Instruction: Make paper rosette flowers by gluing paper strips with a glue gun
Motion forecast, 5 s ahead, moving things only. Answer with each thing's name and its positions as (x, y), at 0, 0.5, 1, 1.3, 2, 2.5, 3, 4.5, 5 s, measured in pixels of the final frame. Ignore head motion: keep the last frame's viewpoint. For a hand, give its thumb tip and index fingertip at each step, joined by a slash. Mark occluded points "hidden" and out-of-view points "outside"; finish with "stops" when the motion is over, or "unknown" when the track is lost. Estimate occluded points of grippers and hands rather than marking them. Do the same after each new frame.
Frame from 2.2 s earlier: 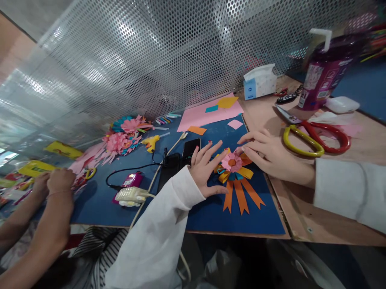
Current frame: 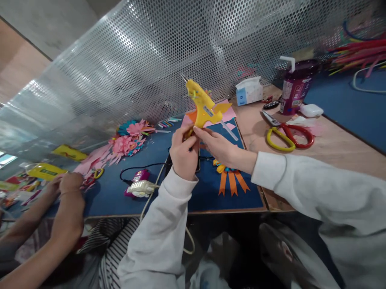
yellow hot glue gun: (203, 106) (199, 105) (194, 147) (195, 163) (194, 165) (196, 166) (195, 167) hidden (154, 141)
orange notched paper strip: (223, 184) (224, 180) (192, 192) (188, 199) (187, 197) (187, 198) (187, 199) (119, 205) (114, 188)
left hand: (198, 135)/(202, 133) (227, 209)/(228, 187) (195, 215)/(195, 203) (186, 220)/(190, 210) (183, 219)/(191, 210) (183, 218)/(191, 209) (183, 218)/(191, 209) (128, 228)/(120, 216) (102, 206)/(101, 200)
right hand: (193, 128)/(187, 132) (192, 120)/(189, 114) (192, 164)/(188, 159) (198, 165)/(197, 165) (194, 169)/(198, 164) stops

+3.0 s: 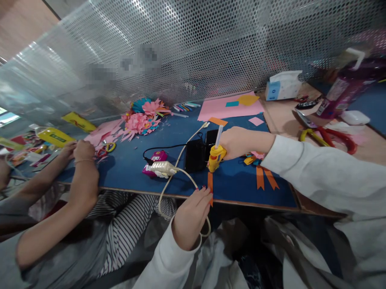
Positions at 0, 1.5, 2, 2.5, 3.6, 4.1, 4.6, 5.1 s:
pink, yellow and blue paper rosette: (254, 159) (254, 159) (254, 159) (254, 159) hidden (289, 126) (289, 121) (286, 126)
yellow hot glue gun: (216, 156) hidden (172, 123) stops
orange notched paper strip: (210, 185) (148, 180) (152, 162) (235, 98) (239, 128) (247, 132) (249, 139) (250, 143)
left hand: (208, 202)/(215, 196) (159, 204)/(150, 191) (144, 178)/(143, 172) (238, 109)/(235, 109) (244, 132)/(241, 130) (252, 132)/(246, 136) (258, 137)/(250, 139) (261, 138)/(255, 138)

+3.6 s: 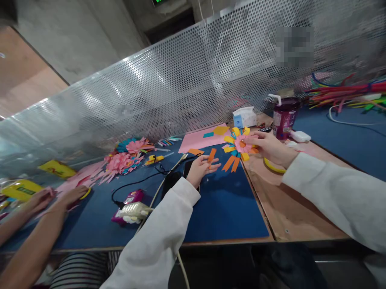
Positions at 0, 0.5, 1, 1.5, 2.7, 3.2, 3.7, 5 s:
pink, yellow and blue paper rosette: hidden (238, 153) (237, 149) (236, 153) (235, 157) stops
orange notched paper strip: (211, 157) (218, 160) (220, 167) (221, 171) (222, 180) stops
left hand: (215, 161)/(213, 159) (221, 160)/(218, 164) (225, 164)/(221, 167) (227, 165)/(224, 165) (230, 171)/(232, 167) (230, 181)/(231, 169) (227, 167)/(233, 166) (229, 168)/(229, 168)

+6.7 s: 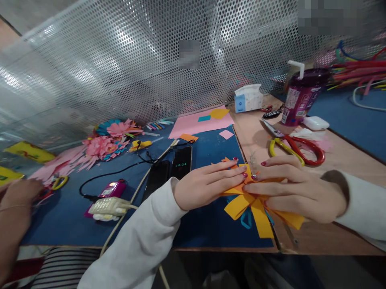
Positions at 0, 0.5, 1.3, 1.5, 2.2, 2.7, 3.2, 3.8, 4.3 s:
pink, yellow and blue paper rosette: (253, 198) (253, 199) (254, 200) (254, 200) (254, 198) (254, 198) (256, 185) (230, 144) (229, 135)
orange notched paper strip: hidden hidden hidden hidden hidden hidden hidden (217, 171) (223, 159)
left hand: (229, 193)/(247, 181) (229, 193)/(246, 181) (230, 194)/(248, 182) (230, 194)/(247, 182) (229, 192)/(248, 180) (229, 192)/(248, 181) (231, 193)/(249, 180) (225, 154)/(229, 152) (216, 147)/(220, 143)
right hand: (279, 205)/(265, 206) (276, 204)/(266, 206) (276, 205)/(263, 209) (277, 206)/(264, 211) (277, 203)/(262, 203) (275, 203)/(263, 201) (263, 188)/(257, 174) (234, 143)/(231, 142) (230, 131)/(234, 131)

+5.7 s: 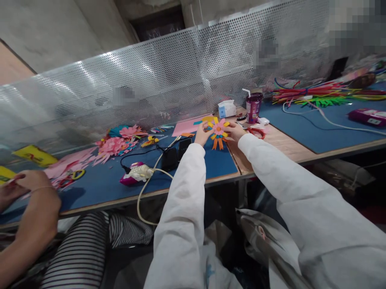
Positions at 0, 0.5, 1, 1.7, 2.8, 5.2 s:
right hand: (221, 128)/(223, 125) (222, 125)/(224, 122) (221, 126)/(222, 121) (218, 129)/(219, 128) (217, 129)/(219, 128) (220, 119)/(216, 122)

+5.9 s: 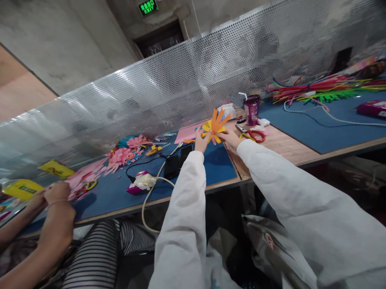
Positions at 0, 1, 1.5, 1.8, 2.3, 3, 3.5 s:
left hand: (211, 131)/(204, 126) (210, 132)/(209, 129) (208, 133)/(209, 130) (211, 131)/(210, 131) (212, 132)/(210, 131) (214, 133)/(213, 133) (214, 133)/(212, 134)

